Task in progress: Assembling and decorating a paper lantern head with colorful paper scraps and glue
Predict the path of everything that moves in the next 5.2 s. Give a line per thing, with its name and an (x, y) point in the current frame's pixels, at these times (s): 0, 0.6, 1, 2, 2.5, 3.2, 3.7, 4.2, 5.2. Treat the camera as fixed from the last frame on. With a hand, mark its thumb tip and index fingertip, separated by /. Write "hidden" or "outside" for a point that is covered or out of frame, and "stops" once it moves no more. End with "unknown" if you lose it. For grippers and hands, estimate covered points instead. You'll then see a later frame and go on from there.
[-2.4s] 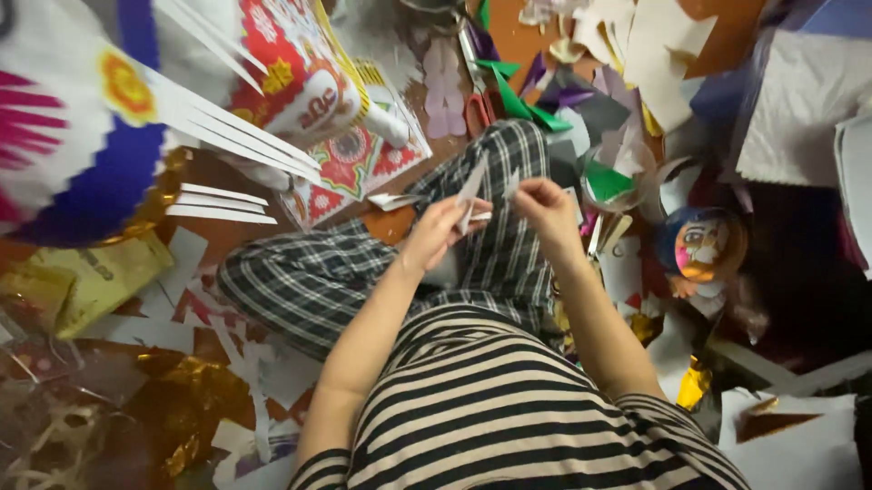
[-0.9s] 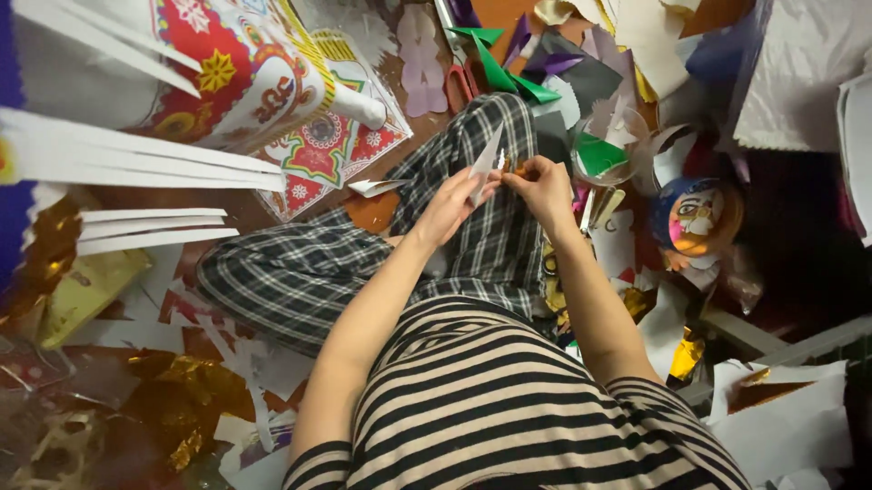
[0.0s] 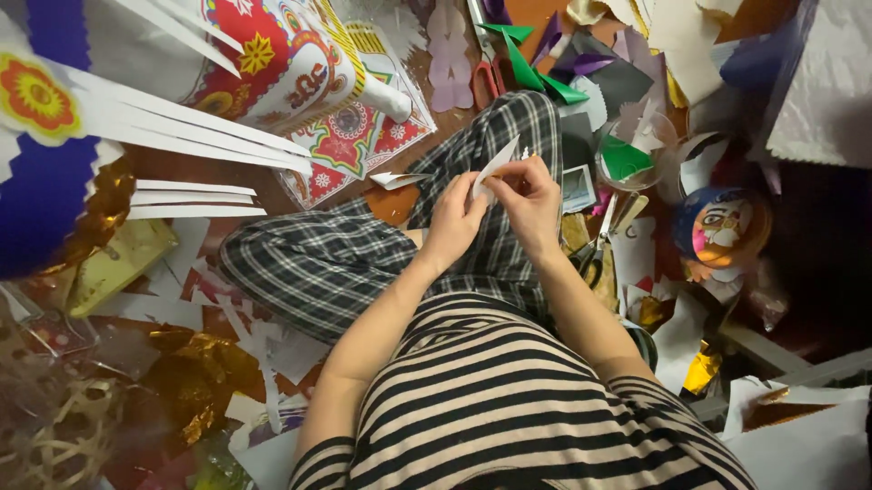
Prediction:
white folded paper ear: (496, 166) (493, 170) (489, 169) (490, 171) (487, 173) (483, 177) (461, 191) (468, 180) (423, 154)
small gold foil cutout: (515, 171) (495, 172) (493, 169) (492, 172) (486, 184) (478, 187) (471, 183) (464, 180) hidden
left hand: (485, 197)/(487, 177) (485, 189)/(488, 183) (482, 188)/(485, 185) (475, 188)/(481, 189) (471, 194)/(481, 193) (469, 193)/(478, 191) (463, 195)/(471, 192) (453, 189)/(459, 188) (420, 197)/(435, 185)
right hand: (483, 177)/(495, 169) (483, 174)/(491, 172) (482, 176)/(492, 176) (478, 180)/(488, 175) (480, 177)/(490, 179) (484, 174)/(489, 180) (470, 180)/(463, 175) (505, 153)/(505, 143) (420, 155)/(425, 154)

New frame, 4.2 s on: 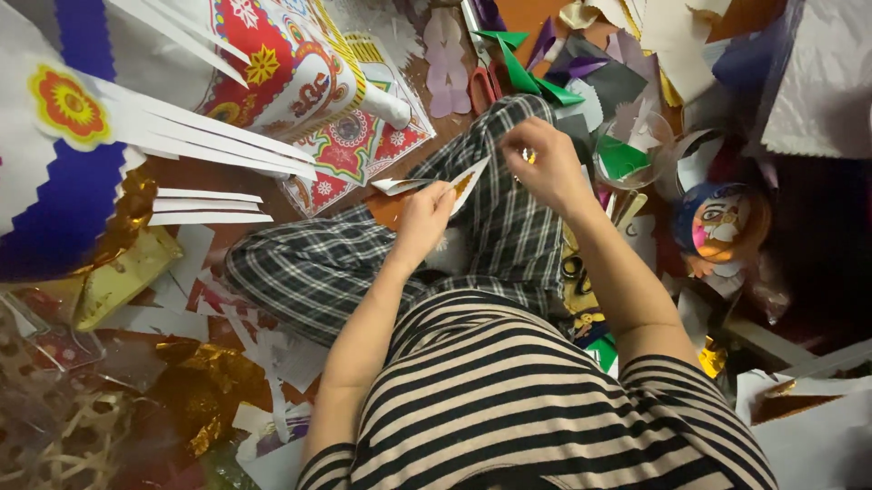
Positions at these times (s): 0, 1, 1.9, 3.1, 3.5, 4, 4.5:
white folded paper ear: (466, 184) (421, 159) (374, 163) (372, 203) (360, 207) (350, 204) (314, 185)
white folded paper ear: (399, 185) (399, 185) (403, 183) (348, 211) (341, 216) (335, 210) hidden
thin glue applicator stick: hidden hidden hidden outside outside outside (401, 191)
left hand: (451, 194)/(457, 192) (419, 202)/(434, 189) (366, 200)/(389, 179) (389, 219)/(384, 214) (378, 220)/(376, 227) (367, 212)/(369, 213) (334, 193)/(340, 187)
right hand: (501, 156)/(500, 146) (418, 160)/(423, 159) outside (439, 18)/(433, 12) (429, 25)/(424, 12) (448, 1)/outside (471, 207)/(452, 188)

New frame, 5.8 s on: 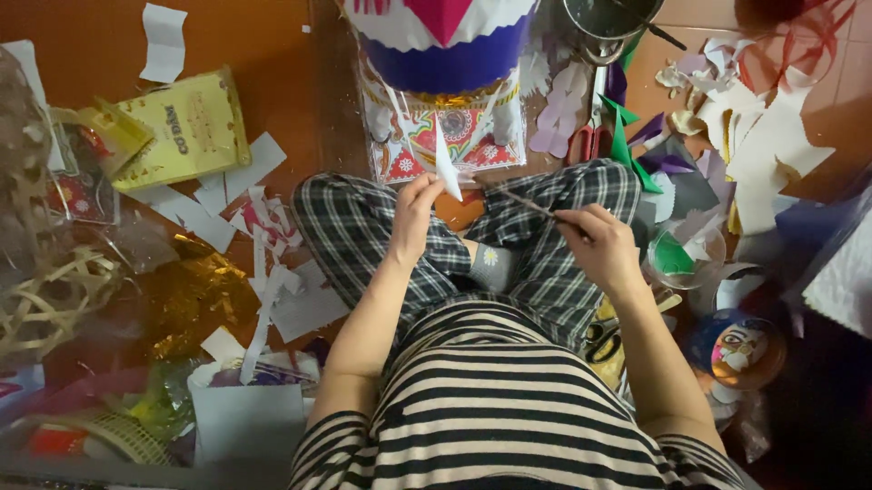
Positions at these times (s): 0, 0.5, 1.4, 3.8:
thin glue applicator stick: (520, 201) (504, 210) (609, 0) (609, 0)
right hand: (561, 225)/(556, 214) (553, 235)/(547, 225) (606, 163)/(605, 155) outside

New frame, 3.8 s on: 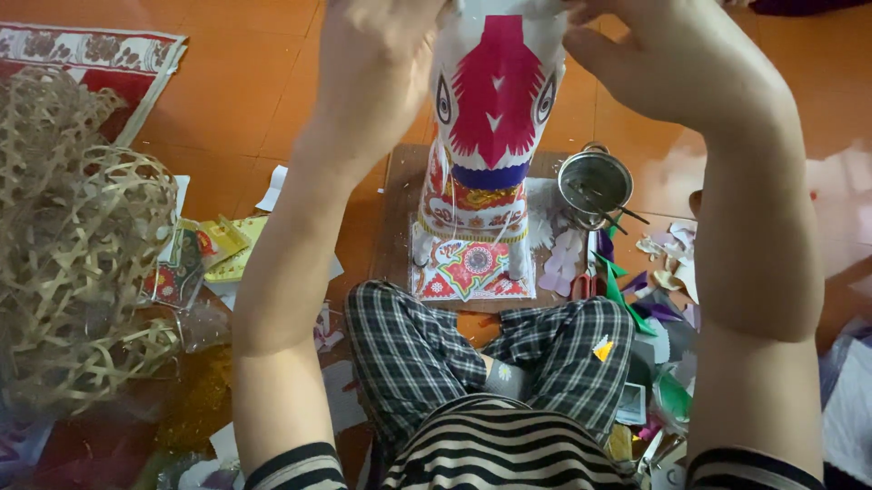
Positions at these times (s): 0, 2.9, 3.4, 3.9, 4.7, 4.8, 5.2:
left hand: (407, 19)/(449, 6) outside unknown

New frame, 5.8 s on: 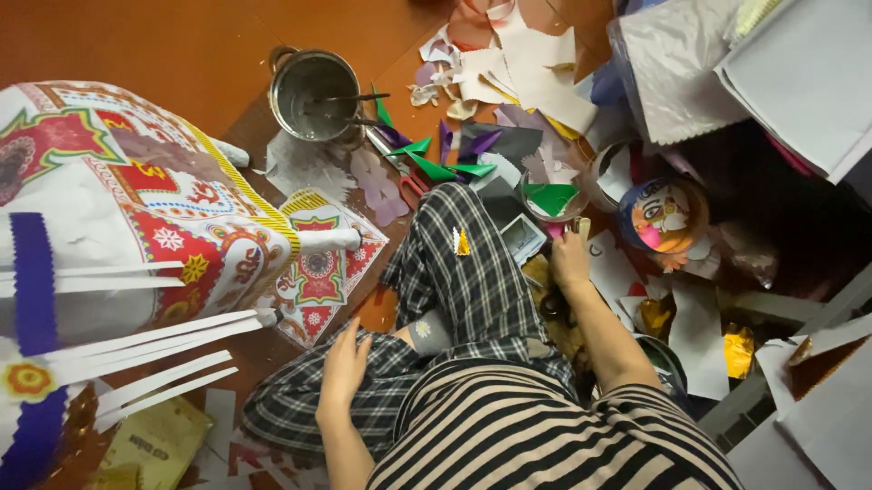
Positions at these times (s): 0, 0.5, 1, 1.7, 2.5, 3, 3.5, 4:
thin glue applicator stick: (335, 99) (335, 99) (335, 99) (335, 99) (333, 95) (337, 151) (352, 215) (371, 296)
pink paper flower: (556, 231) (550, 235) (495, 252) (388, 286) (353, 341) (343, 332) (308, 311) (300, 309)
left hand: (368, 338)/(358, 317) (369, 336)/(359, 317) (371, 336)/(361, 317) (386, 286)/(391, 272) (347, 338)/(345, 328) (334, 332)/(330, 324) (296, 316)/(289, 307) (288, 317)/(291, 304)
right hand: (562, 245)/(563, 247) (551, 248)/(549, 247) (541, 259)/(548, 259) (400, 292)/(402, 292) (353, 129)/(339, 113) (356, 173)/(352, 168) (408, 257)/(402, 256) (413, 305)/(398, 301)

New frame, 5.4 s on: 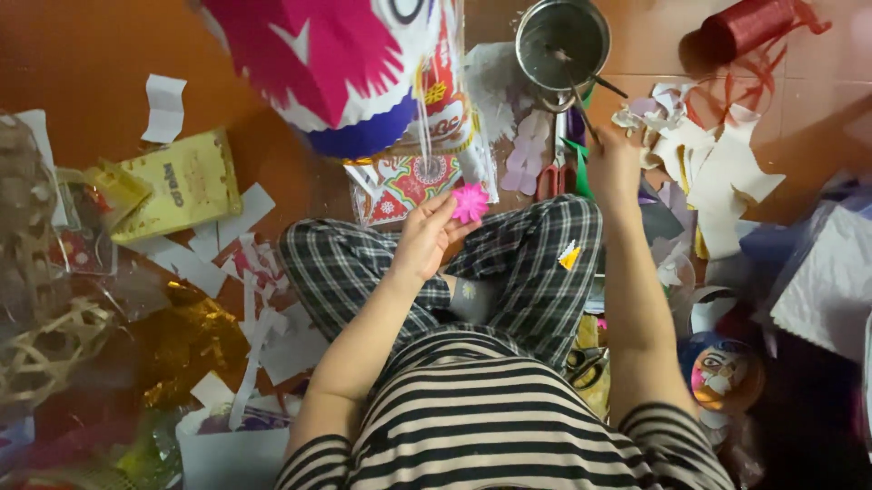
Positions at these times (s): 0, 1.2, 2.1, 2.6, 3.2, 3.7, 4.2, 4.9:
thin glue applicator stick: (583, 114) hidden hidden hidden hidden hidden hidden (552, 189)
pink paper flower: (470, 203) (394, 118) outside outside outside outside stops
left hand: (457, 194)/(466, 189) (184, 222)/(170, 162) outside outside outside outside outside (246, 127)/outside
right hand: (593, 149)/(593, 133) (378, 87)/(398, 80) outside outside outside unknown

